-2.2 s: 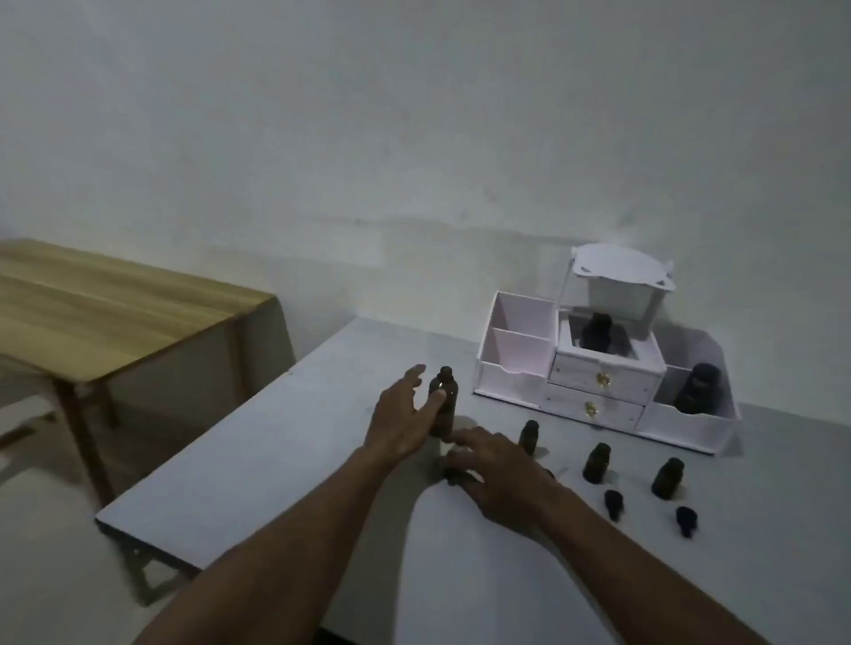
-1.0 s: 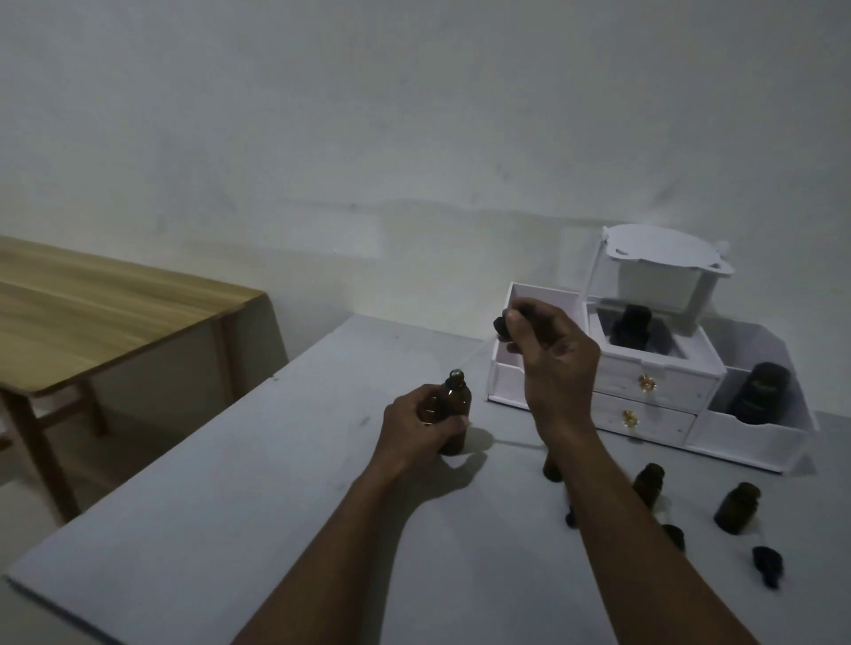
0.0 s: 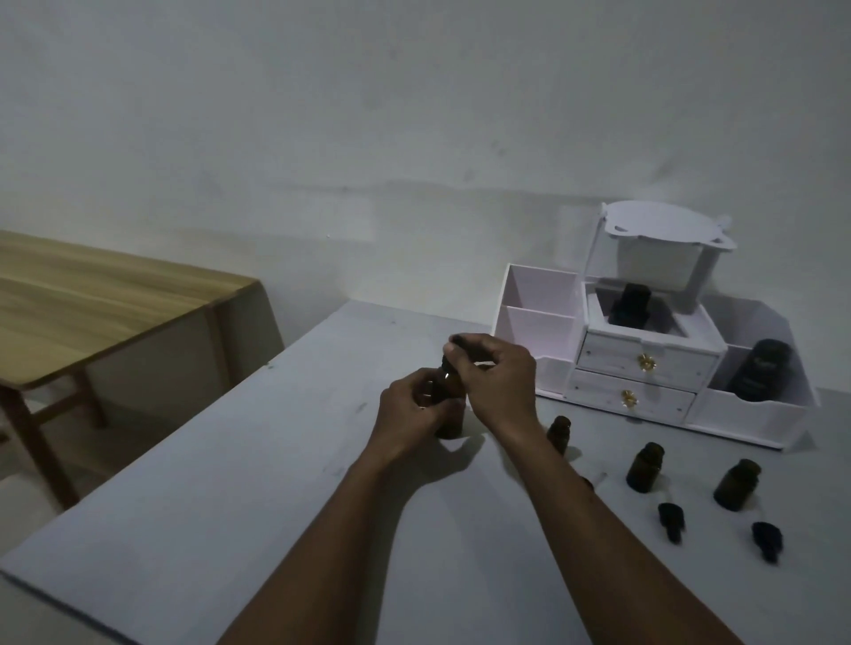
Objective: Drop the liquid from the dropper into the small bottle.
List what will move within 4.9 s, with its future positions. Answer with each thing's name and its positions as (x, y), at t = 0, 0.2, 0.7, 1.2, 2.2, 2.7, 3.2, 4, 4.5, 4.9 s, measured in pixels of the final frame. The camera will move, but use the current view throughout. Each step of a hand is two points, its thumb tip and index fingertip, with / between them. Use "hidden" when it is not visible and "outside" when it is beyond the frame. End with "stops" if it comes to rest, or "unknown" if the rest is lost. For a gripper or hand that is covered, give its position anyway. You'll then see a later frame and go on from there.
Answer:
large black dropper cap with long glass pipette: (452, 359) (451, 360) (452, 357) (539, 267) (605, 359) (595, 366) (590, 370) (613, 329) (520, 287) (498, 301)
left hand: (477, 413)/(463, 390) (476, 412)/(462, 388) (480, 413)/(466, 390) (462, 392)/(421, 337) (583, 454)/(581, 438) (582, 453)/(578, 430) (576, 445)/(573, 422) (552, 438)/(541, 409) (441, 373)/(428, 353) (460, 413)/(446, 375)
right hand: (450, 343)/(453, 333) (450, 343)/(452, 333) (451, 340)/(452, 333) (555, 252)/(559, 240) (610, 338)/(610, 330) (599, 343)/(598, 339) (591, 346)/(591, 347) (625, 308)/(631, 297) (532, 269)/(535, 258) (508, 284)/(510, 276)

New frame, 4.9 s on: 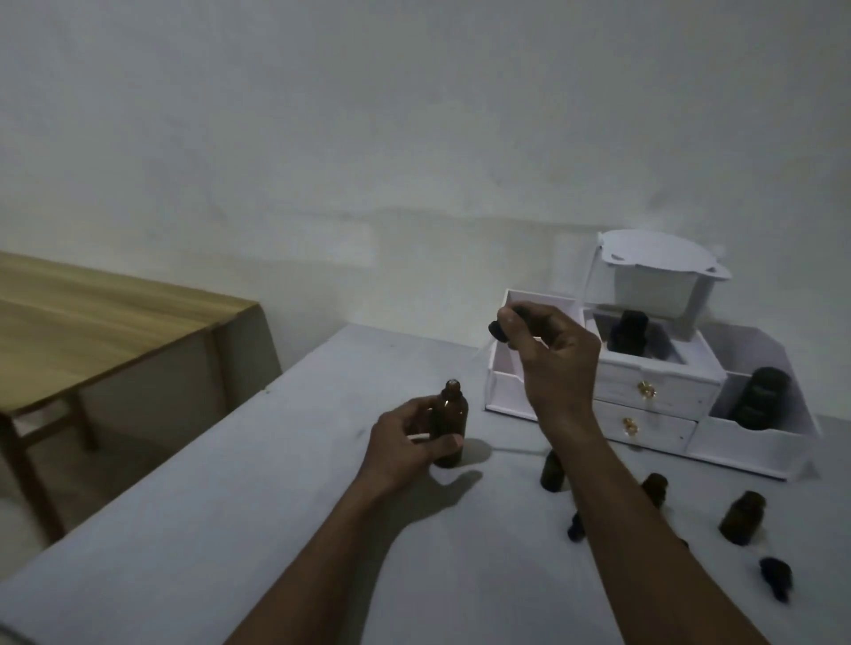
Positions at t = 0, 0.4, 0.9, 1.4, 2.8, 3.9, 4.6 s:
large black dropper cap with long glass pipette: (497, 330) (473, 340) (452, 384) (450, 386) (577, 287) (603, 376) (589, 392)
left hand: (459, 442)/(445, 402) (461, 432)/(442, 402) (466, 433)/(448, 402) (464, 430)/(445, 401) (473, 420)/(465, 405) (587, 491)/(577, 463) (572, 473)/(572, 454)
right hand: (507, 312)/(509, 305) (476, 322)/(479, 310) (450, 364)/(450, 357) (449, 367)/(448, 363) (589, 265)/(589, 253) (604, 353)/(603, 348) (589, 368)/(587, 368)

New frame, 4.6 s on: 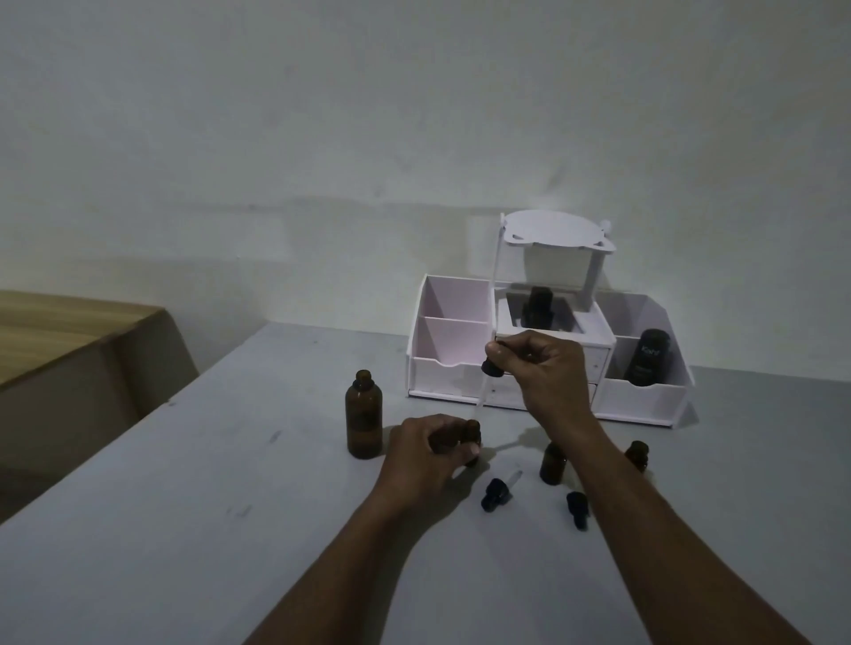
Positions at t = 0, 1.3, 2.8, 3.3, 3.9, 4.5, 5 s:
large black dropper cap with long glass pipette: (492, 367) (462, 303) (363, 376) (364, 364) (471, 291) (503, 350) (494, 361)
left hand: (483, 446)/(482, 429) (356, 375)/(350, 354) (373, 424)/(360, 395) (369, 427)/(357, 397) (399, 401)/(392, 387) (502, 459)/(483, 428) (480, 450)/(480, 425)
right hand: (491, 344)/(489, 344) (470, 281)/(472, 269) (358, 356)/(357, 358) (359, 343)/(361, 336) (478, 266)/(477, 261) (500, 326)/(502, 326) (492, 334)/(493, 339)

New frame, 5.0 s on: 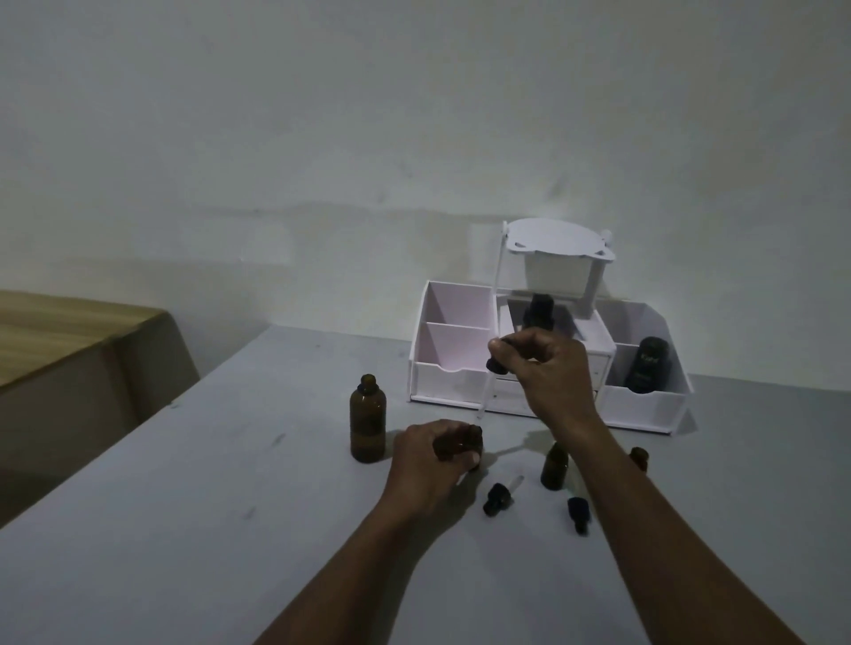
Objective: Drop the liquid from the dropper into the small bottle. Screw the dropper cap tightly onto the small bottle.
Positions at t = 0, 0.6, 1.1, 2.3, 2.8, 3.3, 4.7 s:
large black dropper cap with long glass pipette: (496, 366) (496, 369) (502, 336) (365, 370) (371, 374) stops
small black dropper cap with short glass pipette: (499, 497) (499, 497) (499, 497) (499, 497) (499, 497) (500, 497) (476, 420)
left hand: (481, 453)/(482, 428) (481, 450)/(483, 429) (470, 435)/(460, 405) (377, 418)/(363, 387) (360, 388)/(343, 361) (471, 460)/(460, 422) (483, 459)/(484, 440)
right hand: (494, 339)/(495, 344) (496, 342)/(494, 351) (504, 309)/(506, 306) (358, 351)/(360, 347) (402, 368)/(407, 350) (500, 509)/(476, 490) (460, 428)/(479, 400)

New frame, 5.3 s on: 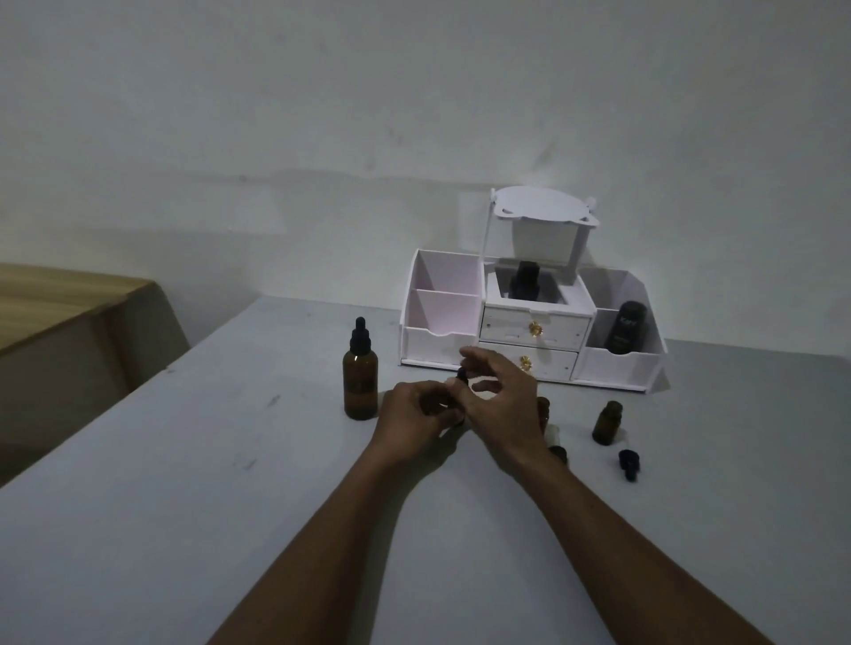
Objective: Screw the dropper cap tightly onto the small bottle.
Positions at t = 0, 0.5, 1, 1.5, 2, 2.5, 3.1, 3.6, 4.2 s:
left hand: (469, 415)/(470, 394) (471, 416)/(471, 394) (470, 416)/(470, 395) (467, 413)/(469, 395) (468, 413)/(468, 393) (468, 411)/(469, 390) (358, 338)/(356, 327) (381, 389)/(365, 356) (377, 386)/(361, 358)
right hand: (449, 378)/(462, 349) (461, 379)/(460, 357) (454, 380)/(459, 364) (448, 377)/(462, 368) (453, 376)/(463, 358) (456, 381)/(461, 365) (437, 337)/(444, 318) (345, 329)/(352, 314) (355, 321)/(352, 324)

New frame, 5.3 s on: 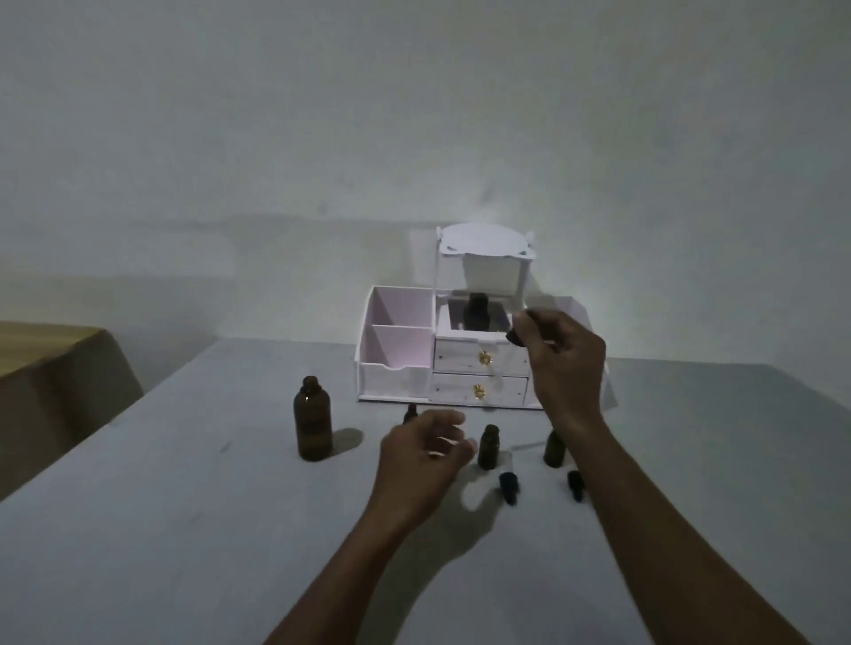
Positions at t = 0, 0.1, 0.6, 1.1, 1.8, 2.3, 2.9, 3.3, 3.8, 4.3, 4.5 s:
large black dropper cap with long glass pipette: (515, 336) (527, 351) (524, 369) (512, 380) (527, 358) (381, 324) (315, 331) (298, 384) (300, 384) (297, 358) (311, 302)
left hand: (474, 440)/(466, 414) (501, 455)/(480, 414) (508, 457)/(476, 420) (500, 449)/(494, 430) (505, 459)/(480, 417) (296, 407)/(272, 382) (329, 427)/(304, 395) (324, 425)/(303, 395) (324, 425)/(304, 396) (325, 427)/(302, 397) (322, 418)/(276, 379)
right hand: (520, 313)/(520, 308) (532, 329)/(532, 326) (530, 345)/(530, 343) (514, 355)/(518, 359) (532, 335)/(540, 330) (395, 306)/(399, 298) (324, 309)/(328, 306) (296, 362)/(299, 359) (299, 363)/(303, 367) (294, 336)/(301, 338) (312, 275)/(321, 279)

